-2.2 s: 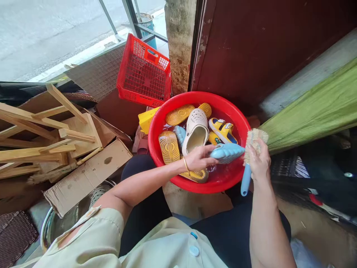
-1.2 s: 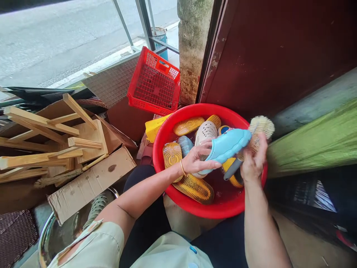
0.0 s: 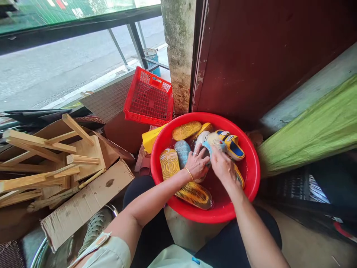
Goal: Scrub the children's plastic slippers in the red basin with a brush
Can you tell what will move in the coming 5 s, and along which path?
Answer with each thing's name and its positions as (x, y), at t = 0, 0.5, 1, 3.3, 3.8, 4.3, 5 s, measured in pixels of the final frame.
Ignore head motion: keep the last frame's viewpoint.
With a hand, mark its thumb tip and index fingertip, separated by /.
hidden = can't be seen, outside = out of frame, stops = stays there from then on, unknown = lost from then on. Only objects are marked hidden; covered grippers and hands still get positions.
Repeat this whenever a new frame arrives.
scrub brush with blue handle: (218, 150) (214, 154) (219, 150) (221, 150) (220, 150) (208, 161) (206, 162)
light blue child's slipper: (205, 144) (209, 150) (202, 146) (207, 152) (208, 151) (198, 136) (196, 141)
left hand: (206, 170)/(208, 162) (209, 171)/(209, 164) (204, 169)/(208, 162) (207, 160)/(205, 157) (204, 148)/(213, 154) (198, 141)/(201, 143) (191, 140)/(196, 144)
right hand: (216, 155)/(213, 146) (212, 161)/(207, 153) (218, 156)/(216, 147) (215, 153)/(215, 144) (218, 151)/(218, 142) (208, 159)/(204, 153) (202, 164)/(197, 161)

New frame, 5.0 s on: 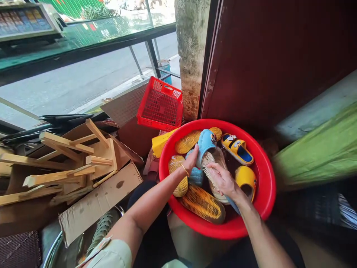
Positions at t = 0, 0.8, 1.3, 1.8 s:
scrub brush with blue handle: (215, 170) (218, 171) (228, 186) (216, 169)
light blue child's slipper: (206, 147) (214, 150) (220, 153) (207, 142)
right hand: (212, 172)/(207, 168) (213, 175)/(208, 170) (223, 160)/(218, 155) (210, 172)/(204, 167)

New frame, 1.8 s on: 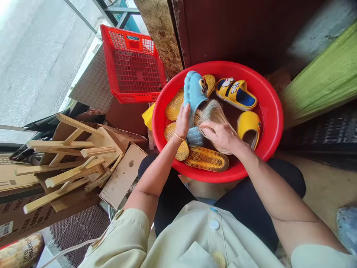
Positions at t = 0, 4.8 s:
scrub brush with blue handle: (211, 125) (225, 130)
light blue child's slipper: (195, 97) (202, 100)
right hand: (204, 130)/(198, 127) (210, 124)/(209, 124)

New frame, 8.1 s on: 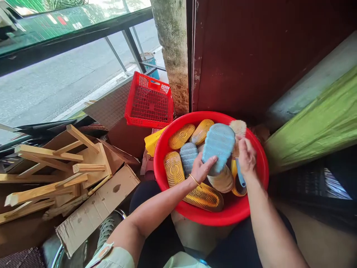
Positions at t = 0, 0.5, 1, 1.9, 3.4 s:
scrub brush with blue handle: (239, 146) (239, 142) (227, 163) (223, 147) (219, 165)
light blue child's slipper: (189, 156) (189, 156) (190, 154) (191, 149) (193, 147)
left hand: (215, 158)/(211, 154) (204, 155)/(204, 149) unknown
right hand: (237, 143)/(235, 139) (231, 147)/(247, 135) (220, 160)/(218, 151) (219, 153)/(225, 140) (208, 159)/(204, 147)

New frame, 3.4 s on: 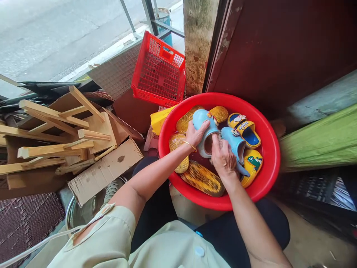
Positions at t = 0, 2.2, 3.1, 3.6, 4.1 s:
scrub brush with blue handle: (228, 155) (216, 164) (227, 173) (212, 172) (219, 163)
light blue child's slipper: (205, 132) (208, 138) (206, 141) (205, 142) (208, 146)
left hand: (208, 122)/(200, 120) (202, 125)/(209, 132) unknown
right hand: (216, 146)/(214, 134) (217, 169)/(212, 163) (223, 171)/(218, 164) (211, 182)/(207, 172) (215, 165)/(210, 160)

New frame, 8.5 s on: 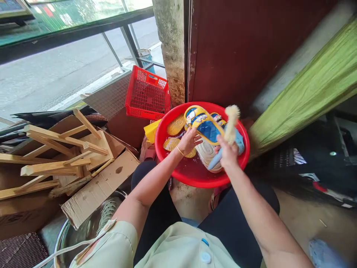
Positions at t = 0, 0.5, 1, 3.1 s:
scrub brush with blue handle: (229, 132) (202, 141) (204, 145) (219, 143)
yellow slide with blue insole: (205, 125) (199, 133) (194, 139) (204, 149)
yellow child's clog: (177, 146) (177, 146) (177, 146) (188, 161)
right hand: (218, 136)/(220, 139) (205, 145)/(204, 135) (202, 148)/(199, 141) (218, 146)/(217, 140)

